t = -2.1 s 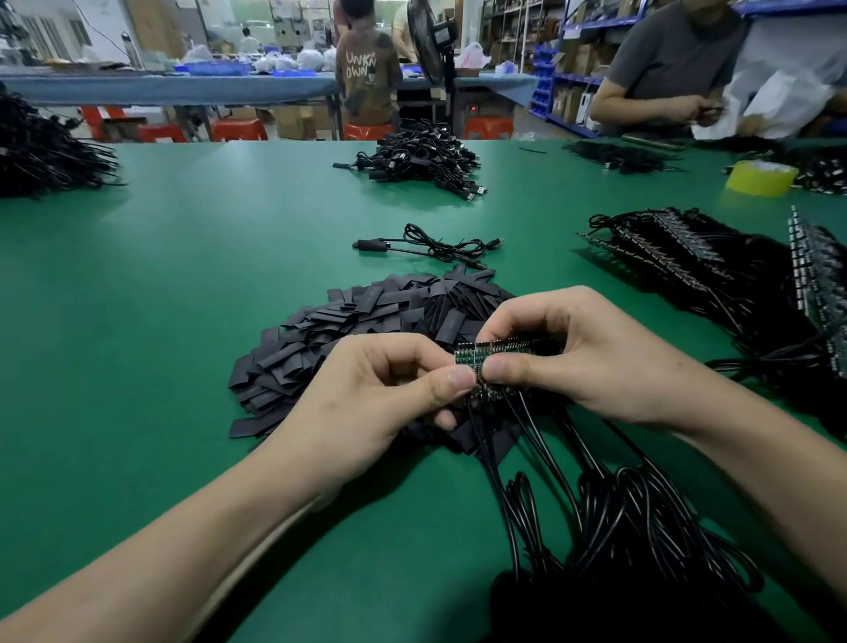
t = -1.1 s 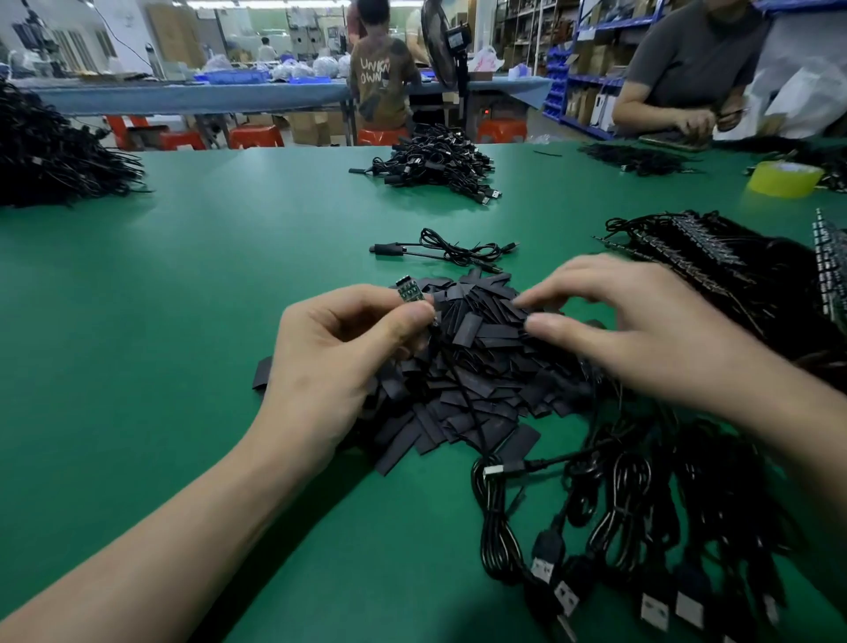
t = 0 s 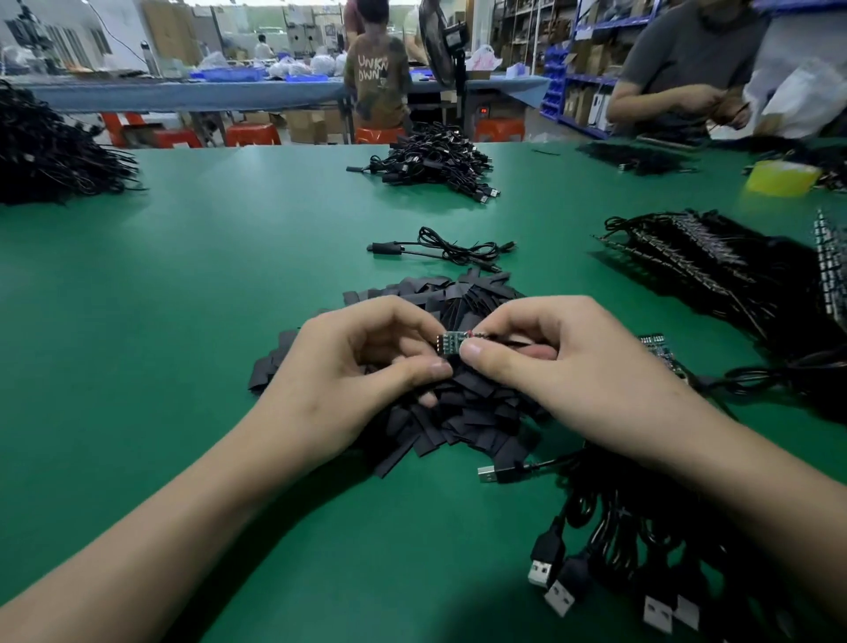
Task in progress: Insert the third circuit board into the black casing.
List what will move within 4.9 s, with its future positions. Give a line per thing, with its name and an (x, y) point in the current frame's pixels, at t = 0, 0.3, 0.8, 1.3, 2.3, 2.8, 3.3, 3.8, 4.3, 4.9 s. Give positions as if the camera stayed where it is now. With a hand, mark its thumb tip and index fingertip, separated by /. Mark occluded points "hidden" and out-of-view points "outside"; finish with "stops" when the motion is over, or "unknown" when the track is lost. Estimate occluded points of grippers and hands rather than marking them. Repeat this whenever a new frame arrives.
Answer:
small green circuit board with black USB cable: (454, 345) (463, 342) (493, 328) (490, 335) (493, 342) (487, 346) (490, 355) (491, 363) (486, 349) (479, 357)
flat black casing sleeve: (426, 367) (455, 366) (452, 338) (450, 344) (453, 349) (449, 349) (454, 356) (466, 366) (454, 351) (448, 353)
left hand: (445, 370)/(444, 348) (477, 388)/(473, 338) (449, 353)/(445, 314) (449, 358)/(445, 319) (452, 363)/(446, 333) (450, 361)/(444, 331) (449, 367)/(446, 339) (465, 380)/(464, 348) (460, 358)/(459, 338) (457, 363)/(452, 336)
right hand: (459, 347)/(464, 361) (469, 340)/(463, 355) (514, 306)/(517, 354) (511, 314)/(512, 366) (514, 318)/(507, 358) (504, 332)/(511, 377) (502, 338)/(508, 378) (494, 344)/(493, 377) (500, 353)/(509, 359) (495, 362)/(482, 346)

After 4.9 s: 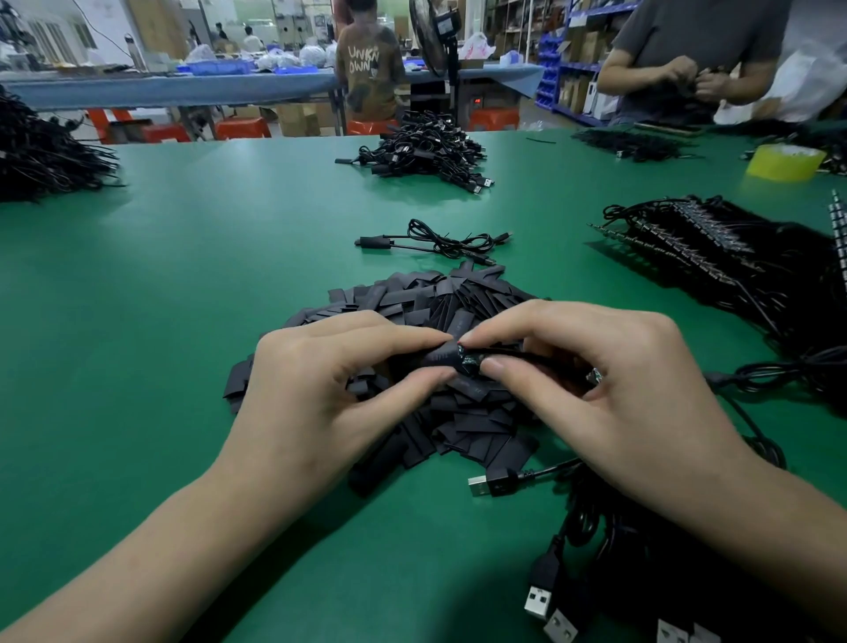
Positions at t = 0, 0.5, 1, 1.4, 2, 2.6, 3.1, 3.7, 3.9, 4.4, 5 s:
small green circuit board with black USB cable: (468, 361) (472, 365) (474, 359) (473, 371) (472, 358) (475, 364) (473, 363) (473, 362) (473, 364) (470, 356) (481, 342)
flat black casing sleeve: (435, 357) (434, 367) (434, 362) (439, 370) (432, 358) (436, 363) (434, 362) (430, 360) (431, 364) (429, 355) (450, 328)
left hand: (445, 367)/(439, 337) (452, 370)/(456, 345) (456, 366)/(453, 336) (459, 377)/(462, 342) (455, 369)/(459, 330) (455, 370)/(463, 336) (455, 369)/(464, 334) (451, 371)/(462, 339) (454, 371)/(465, 339) (451, 367)/(459, 320) (422, 338)/(431, 308)
right hand: (487, 366)/(473, 349) (486, 371)/(474, 356) (485, 369)/(487, 361) (483, 373)/(481, 363) (491, 359)/(489, 359) (493, 362)/(493, 365) (493, 364)/(492, 367) (495, 358)/(491, 358) (494, 359)/(491, 362) (485, 366)/(488, 353) (498, 353)/(501, 355)

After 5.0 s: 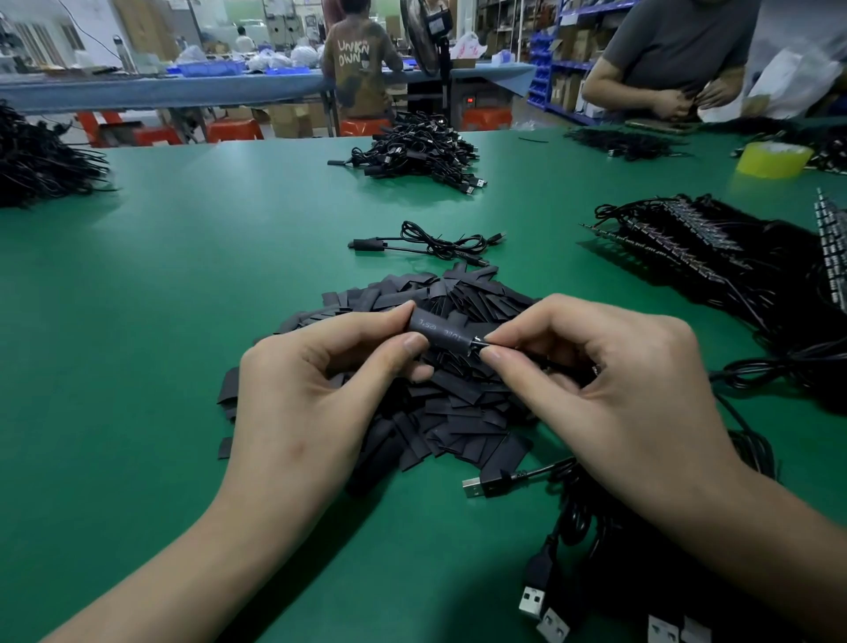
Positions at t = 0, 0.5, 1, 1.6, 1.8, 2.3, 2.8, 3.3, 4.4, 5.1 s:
small green circuit board with black USB cable: (472, 345) (477, 343) (464, 352) (474, 349) (478, 346) (475, 345) (470, 357) (467, 362) (480, 344) (478, 340)
flat black casing sleeve: (442, 331) (451, 332) (436, 333) (447, 340) (452, 339) (445, 331) (440, 352) (431, 363) (450, 334) (452, 325)
left hand: (414, 341)/(423, 312) (419, 336)/(428, 317) (405, 330)/(404, 312) (416, 341)/(412, 329) (413, 341)/(412, 329) (416, 338)/(411, 313) (445, 349)/(427, 303) (454, 376)/(458, 348) (425, 338)/(428, 328) (426, 335)/(424, 307)
right hand: (490, 355)/(493, 357) (494, 344)/(499, 344) (480, 349)/(476, 375) (488, 353)/(485, 363) (489, 352)/(489, 374) (490, 348)/(488, 353) (483, 356)/(486, 360) (481, 361)/(481, 365) (489, 347)/(485, 364) (483, 346)/(488, 372)

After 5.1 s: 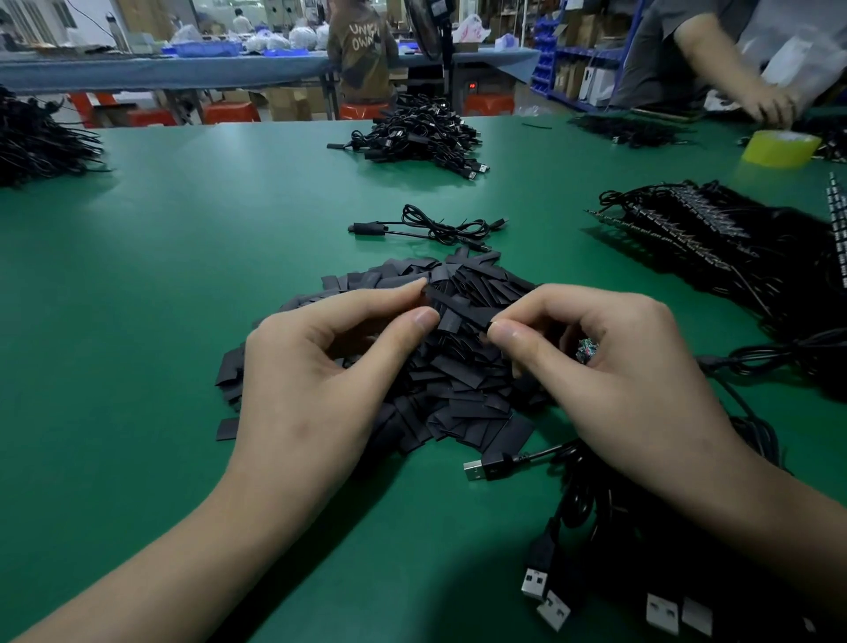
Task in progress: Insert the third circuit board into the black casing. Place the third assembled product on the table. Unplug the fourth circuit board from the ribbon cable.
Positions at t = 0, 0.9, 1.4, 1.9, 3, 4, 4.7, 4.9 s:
strip of green circuit boards with black USB cables: (585, 349) (585, 349) (585, 349) (585, 349) (523, 291) (502, 341) (583, 341) (587, 345)
small green circuit board with black USB cable: (483, 322) (466, 300) (390, 187) (363, 221) stops
flat black casing sleeve: (457, 306) (430, 295) (372, 196) (345, 222) stops
small green circuit board with black USB cable: hidden hidden hidden hidden (474, 301) (455, 351) (413, 304) (418, 302)
left hand: (429, 316)/(428, 287) (396, 309)/(400, 289) (441, 336)/(443, 317) (448, 346)/(455, 326) (529, 406)/(521, 419) (452, 357)/(460, 358) (417, 312)/(421, 318) (421, 310)/(421, 314)
right hand: (488, 328)/(493, 354) (513, 321)/(510, 351) (413, 167)/(415, 176) (397, 209)/(387, 188) (495, 288)/(509, 284) (473, 351)/(472, 350) (556, 356)/(555, 348) (477, 316)/(464, 308)

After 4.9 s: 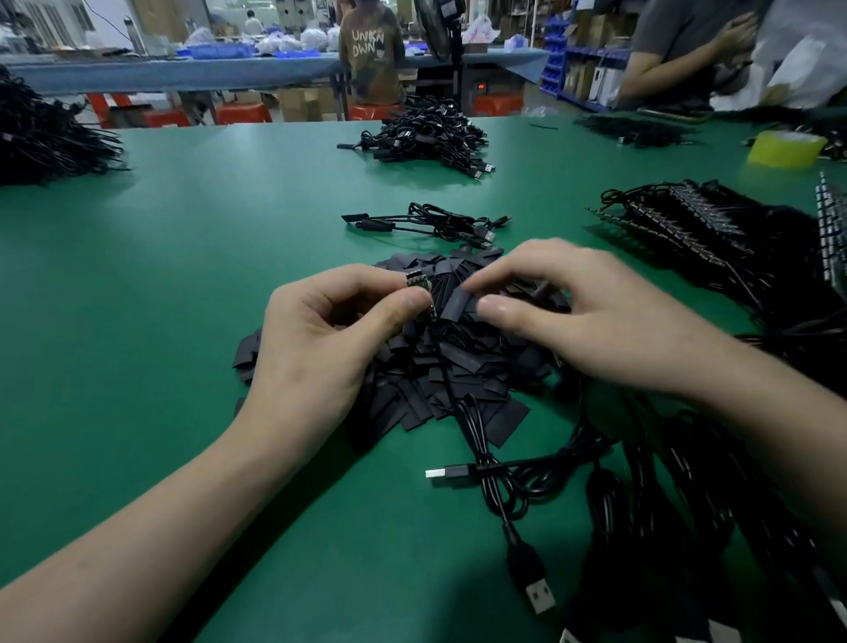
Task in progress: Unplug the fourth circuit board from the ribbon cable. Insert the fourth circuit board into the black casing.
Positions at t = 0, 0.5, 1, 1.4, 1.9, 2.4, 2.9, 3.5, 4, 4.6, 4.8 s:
strip of green circuit boards with black USB cables: (570, 328) (543, 326) stops
small green circuit board with black USB cable: (421, 288) (585, 62) (467, 290) (480, 298) (478, 297) (476, 314) (474, 317) (475, 327) (473, 338) (463, 321) (464, 326)
flat black casing sleeve: hidden hidden (386, 324) (443, 318) (438, 311) (439, 316) (439, 320) (442, 331) (447, 341) (430, 324) (433, 330)
left hand: (423, 295)/(423, 299) (389, 315)/(398, 288) (382, 319)/(399, 303) (416, 315)/(436, 311) (433, 325)/(428, 294) (431, 330)/(430, 301) (434, 332)/(430, 310) (440, 347)/(436, 319) (438, 357)/(440, 322) (441, 338)/(442, 311) (451, 346)/(454, 315)
right hand: (474, 301)/(464, 295) (566, 115)/(551, 151) (478, 291)/(489, 303) (460, 320)/(473, 318) (473, 302)/(475, 329) (486, 291)/(488, 343) (481, 291)/(478, 339) (480, 305)/(487, 361) (471, 313)/(477, 366) (481, 326)/(480, 323) (477, 331)/(473, 326)

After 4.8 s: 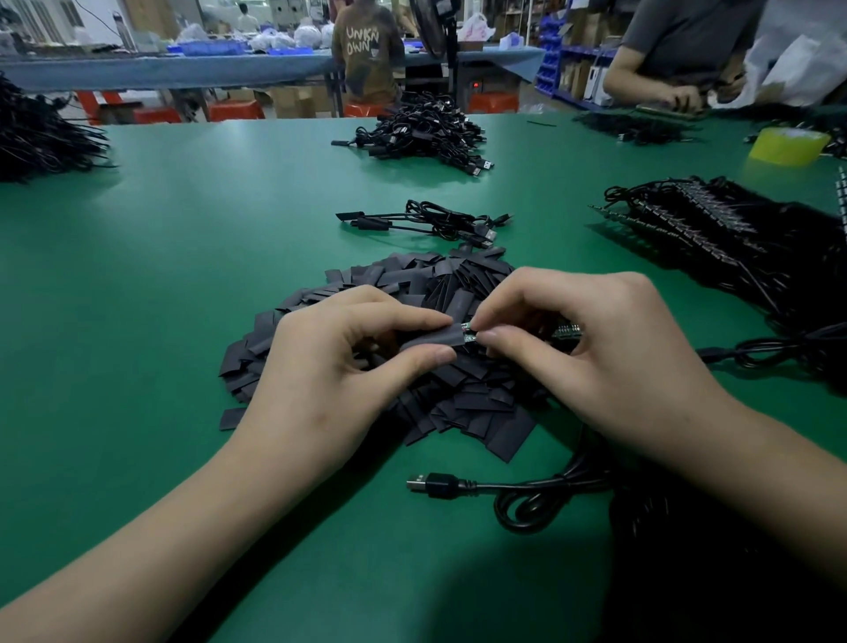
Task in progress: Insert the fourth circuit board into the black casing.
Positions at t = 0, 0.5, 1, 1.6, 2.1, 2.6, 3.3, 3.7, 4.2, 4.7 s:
flat black casing sleeve: (435, 337) (440, 346) (431, 324) (430, 316) (439, 307) (444, 310) (434, 311) (439, 315) stops
left hand: (456, 355)/(458, 320) (452, 352)/(459, 327) (443, 333)/(448, 304) (445, 330)/(432, 287) (426, 314)/(421, 281) (411, 306)/(420, 293) (420, 308)/(412, 295) (412, 295)/(412, 294) (456, 344)/(423, 300) (454, 347)/(434, 295)
right hand: (483, 337)/(479, 333) (482, 341)/(477, 338) (481, 335)/(485, 332) (476, 335)/(479, 335) (475, 335)/(483, 335) (468, 340)/(481, 342) (475, 327)/(470, 323) (470, 333)/(467, 304) (473, 335)/(468, 327) (464, 347)/(458, 334)

